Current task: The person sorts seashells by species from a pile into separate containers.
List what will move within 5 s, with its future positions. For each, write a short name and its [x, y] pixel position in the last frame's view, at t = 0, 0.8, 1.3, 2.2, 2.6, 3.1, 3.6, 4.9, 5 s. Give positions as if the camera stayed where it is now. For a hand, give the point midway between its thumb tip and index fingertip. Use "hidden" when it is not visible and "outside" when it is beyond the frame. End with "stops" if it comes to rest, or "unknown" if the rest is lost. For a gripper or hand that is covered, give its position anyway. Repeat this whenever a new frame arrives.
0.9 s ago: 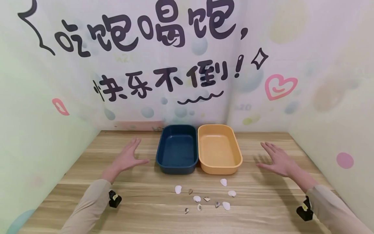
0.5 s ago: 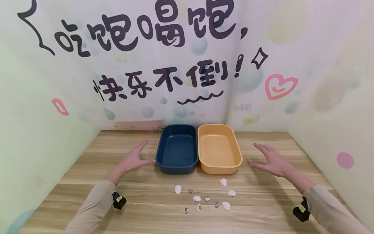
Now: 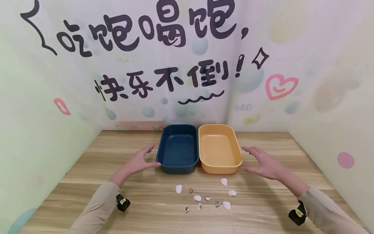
white seashell: [233, 193] [233, 193] [233, 193] [232, 193] [231, 192] [228, 186] [222, 174] [197, 151] [196, 150]
right hand: [242, 158] [233, 170] [229, 184] [230, 195] [229, 193] [228, 187] [223, 175] [198, 152] [196, 151]

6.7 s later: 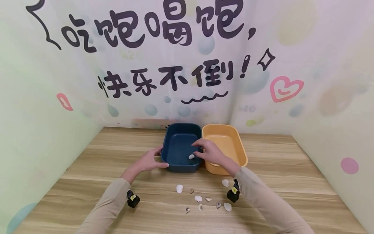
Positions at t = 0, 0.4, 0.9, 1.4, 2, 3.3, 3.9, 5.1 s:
right hand: [192, 150] [196, 151] [198, 154] [204, 158] [215, 167] [224, 185] stops

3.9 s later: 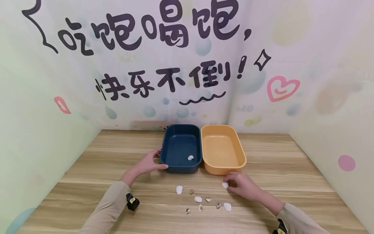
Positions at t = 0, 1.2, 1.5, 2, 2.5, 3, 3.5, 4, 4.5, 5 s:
white seashell: [225, 185] [223, 186] [221, 181] [217, 170] [205, 154] [198, 146] [193, 146] [174, 143] stops
right hand: [224, 185] [223, 186] [221, 181] [216, 170] [204, 155] [196, 146] [191, 145] [190, 140] [198, 152] [213, 168]

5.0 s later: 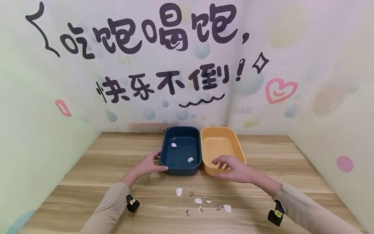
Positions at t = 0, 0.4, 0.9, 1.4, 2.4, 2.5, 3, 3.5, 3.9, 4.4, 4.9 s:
white seashell: [227, 209] [227, 209] [227, 209] [227, 209] [227, 206] [227, 206] [223, 195] [215, 174] [207, 166] [200, 157] [193, 152]
right hand: [213, 169] [219, 176] [220, 189] [224, 206] [225, 206] [225, 205] [222, 196] [214, 175] [206, 167] [199, 158] [191, 152]

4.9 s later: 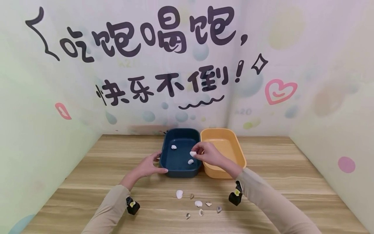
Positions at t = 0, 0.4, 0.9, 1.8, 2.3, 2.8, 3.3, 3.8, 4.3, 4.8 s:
white seashell: [193, 153] [190, 152] [179, 159] stops
right hand: [191, 154] [188, 152] [187, 149] [194, 160] [197, 169] [196, 181] [193, 191] [194, 201] [194, 204] [196, 204]

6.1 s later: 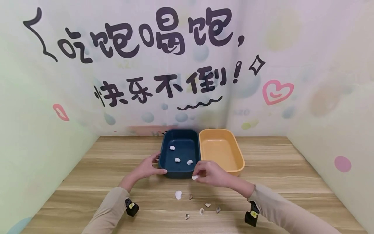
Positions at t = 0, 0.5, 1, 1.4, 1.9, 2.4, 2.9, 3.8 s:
white seashell: [195, 177] [192, 163] [191, 155] [191, 148] [189, 155] stops
right hand: [194, 179] [191, 164] [190, 155] [189, 148] [190, 147] [189, 152] [189, 160] [179, 183]

